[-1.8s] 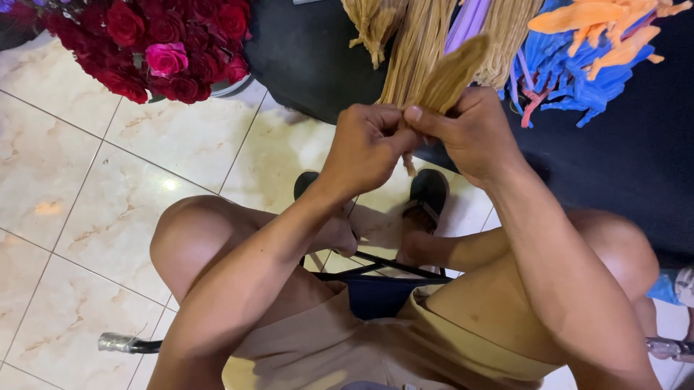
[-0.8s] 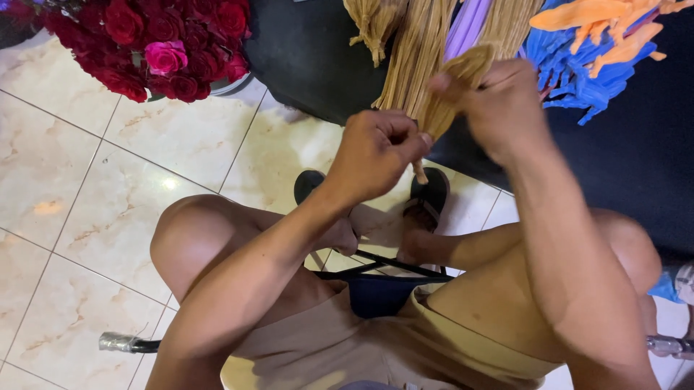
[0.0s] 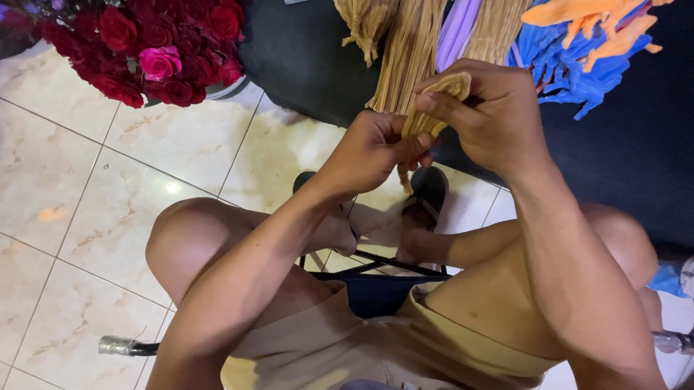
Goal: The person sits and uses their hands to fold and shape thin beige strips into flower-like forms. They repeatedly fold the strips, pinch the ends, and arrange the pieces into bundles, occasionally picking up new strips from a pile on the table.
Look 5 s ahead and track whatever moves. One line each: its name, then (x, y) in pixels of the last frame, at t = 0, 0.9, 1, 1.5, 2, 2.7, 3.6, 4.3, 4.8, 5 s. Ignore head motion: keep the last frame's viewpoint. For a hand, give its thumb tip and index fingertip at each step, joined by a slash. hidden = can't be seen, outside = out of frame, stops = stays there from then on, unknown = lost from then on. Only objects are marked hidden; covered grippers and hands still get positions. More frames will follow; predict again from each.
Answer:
beige pipe-cleaner petal: (434, 113) (440, 127) (440, 129) (402, 126) hidden hidden hidden hidden (410, 111) (410, 106)
left hand: (433, 139)/(427, 160) (440, 171)/(451, 164) (440, 171)/(449, 171) (437, 163)/(450, 161) (411, 114)/(414, 127) (395, 91)/(409, 103) (374, 68)/(398, 90) (375, 75)/(407, 85) (419, 116)/(414, 142) (421, 118)/(419, 146)
right hand: (415, 96)/(423, 94) (420, 96)/(414, 105) (414, 99)/(411, 115) (433, 73)/(425, 89) (469, 47)/(433, 67) (375, 134)/(382, 152) (385, 133)/(386, 149) (385, 114)/(400, 143) (413, 77)/(420, 108) (417, 77)/(427, 103)

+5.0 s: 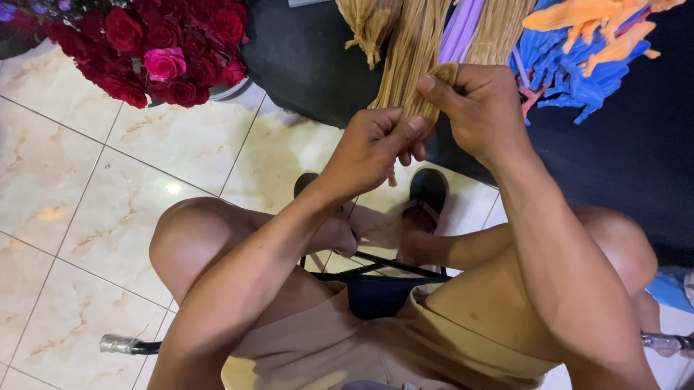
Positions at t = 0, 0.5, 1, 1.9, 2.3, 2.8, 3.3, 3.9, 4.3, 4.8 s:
beige pipe-cleaner petal: (425, 102) (429, 88) (332, 29) (307, 19) stops
beige pipe-cleaner strip bunch: hidden hidden hidden hidden (376, 99) (401, 53) (407, 103) (385, 78) (371, 70) (321, 58)
left hand: (424, 120)/(422, 147) (406, 116)/(421, 111) (326, 63)/(322, 49) (354, 73)/(357, 62) (370, 39)/(380, 20) (313, 27)/(342, 29) (408, 85)/(414, 87) (375, 65)/(388, 61) (358, 46)/(372, 47) (324, 31)/(330, 56)
right hand: (420, 79)/(430, 105) (466, 40)/(462, 70) (466, 73)/(466, 74) (440, 93)/(432, 86) (386, 135)/(378, 119) (487, 73)/(487, 57) (413, 100)/(419, 87) (423, 92)/(391, 116) (403, 112)/(386, 118) (408, 95)/(390, 107)

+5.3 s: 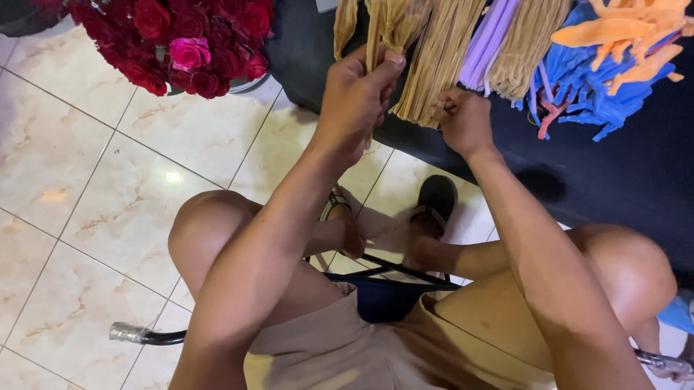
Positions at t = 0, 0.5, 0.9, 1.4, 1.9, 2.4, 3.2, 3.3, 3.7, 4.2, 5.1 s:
beige pipe-cleaner strip bunch: (373, 54) (380, 63) (333, 62) (377, 76) (399, 95) (353, 67) (353, 63) (369, 70) (352, 66) (364, 71) (341, 62)
beige pipe-cleaner strip: hidden hidden (380, 144) (428, 150) (436, 130) (413, 94) (401, 77) (397, 70) hidden hidden hidden
left hand: (402, 59)/(396, 70) (413, 70)/(411, 80) (347, 33)/(369, 33) (414, 76)/(426, 72) (449, 95)/(448, 102) (393, 49)/(405, 51) (389, 45)/(396, 42) (412, 57)/(410, 53) (368, 38)/(382, 64) (396, 57)/(390, 75) (357, 37)/(380, 34)
right hand: (434, 109)/(439, 105) (462, 86)/(466, 65) (408, 202)/(396, 192) (460, 100)/(463, 97) (432, 108)/(439, 104) (435, 110)/(415, 129) (424, 119)/(415, 123) (424, 119)/(416, 125) (440, 85)/(434, 93) (430, 97)/(441, 115) (396, 191)/(391, 186)

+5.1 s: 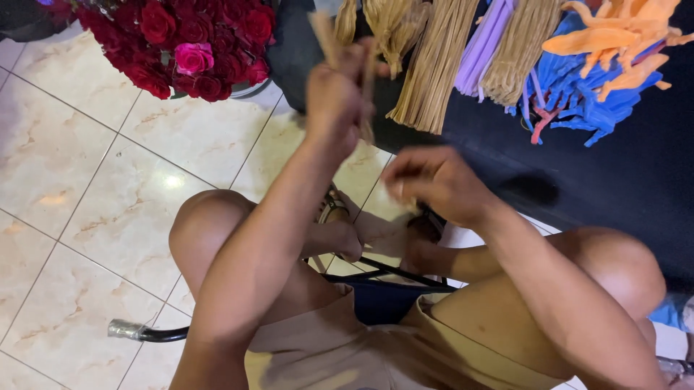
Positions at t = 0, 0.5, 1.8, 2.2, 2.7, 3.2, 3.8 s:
beige pipe-cleaner strip bunch: (338, 67) (283, 36) (344, 64) (334, 58) (336, 60) (365, 79) (384, 108)
beige pipe-cleaner strip: (370, 114) (374, 129) (406, 94) (397, 78) (392, 75) hidden hidden
left hand: (353, 44)/(375, 42) (301, 12)/(323, 8) (380, 52)/(390, 51) (372, 40)/(379, 38) (371, 39)/(382, 42) (379, 51)/(398, 74) (402, 98)/(439, 89)
right hand: (390, 191)/(385, 187) (473, 169)/(453, 149) (446, 104)/(406, 129) (431, 119)/(412, 123) (425, 119)/(422, 120) (399, 127)/(407, 139) (446, 71)/(448, 66)

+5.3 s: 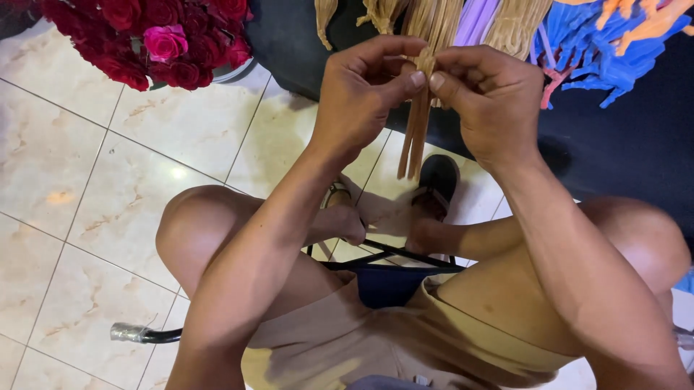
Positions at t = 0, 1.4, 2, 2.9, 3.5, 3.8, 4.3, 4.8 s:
beige pipe-cleaner strip bunch: (419, 114) (377, 125) (401, 135) (305, 63) (351, 138) (354, 144) (342, 141) (347, 153)
beige pipe-cleaner strip: hidden hidden hidden (354, 24) (307, 61) (325, 70) (331, 68) (343, 83)
left hand: (425, 77)/(426, 49) (368, 60)/(380, 47) (365, 37)/(369, 15) (236, 19)/outside (314, 70)/(314, 43) (339, 81)/(341, 53) (317, 72)/(322, 49) (336, 77)/(352, 79)
right hand: (427, 78)/(436, 58) (389, 96)/(388, 84) (464, 17)/(475, 18) (379, 78)/(370, 67) (354, 89)/(347, 85) (361, 85)/(351, 83) (384, 81)/(371, 61) (380, 53)/(365, 55)

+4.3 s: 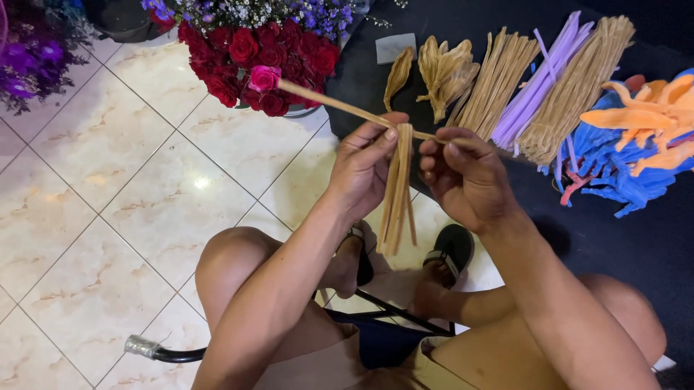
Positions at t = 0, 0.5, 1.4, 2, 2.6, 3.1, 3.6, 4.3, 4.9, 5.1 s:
beige pipe-cleaner strip bunch: (399, 190) (402, 200) (406, 214) (405, 215) (409, 211) (396, 213) (396, 214) (392, 207) (404, 210) (405, 200)
beige pipe-cleaner strip: (407, 131) (415, 144) (447, 118) (448, 120) (469, 115) (446, 148) (446, 155) (431, 152) (423, 159) (416, 157)
left hand: (396, 131)/(403, 116) (411, 139)/(422, 143) (433, 159)/(437, 174) (431, 165)/(435, 174) (436, 167)/(442, 181) (424, 173)/(428, 182) (427, 177)/(431, 191) (419, 169)/(428, 181) (421, 181)/(417, 177) (417, 168)/(417, 170)
right hand: (446, 151)/(440, 134) (451, 130)/(438, 129) (449, 126)/(440, 135) (455, 126)/(444, 135) (474, 128)/(464, 135) (435, 169)/(426, 146) (433, 178)/(432, 170) (421, 168)/(429, 171) (428, 167)/(427, 169) (435, 153)/(433, 150)

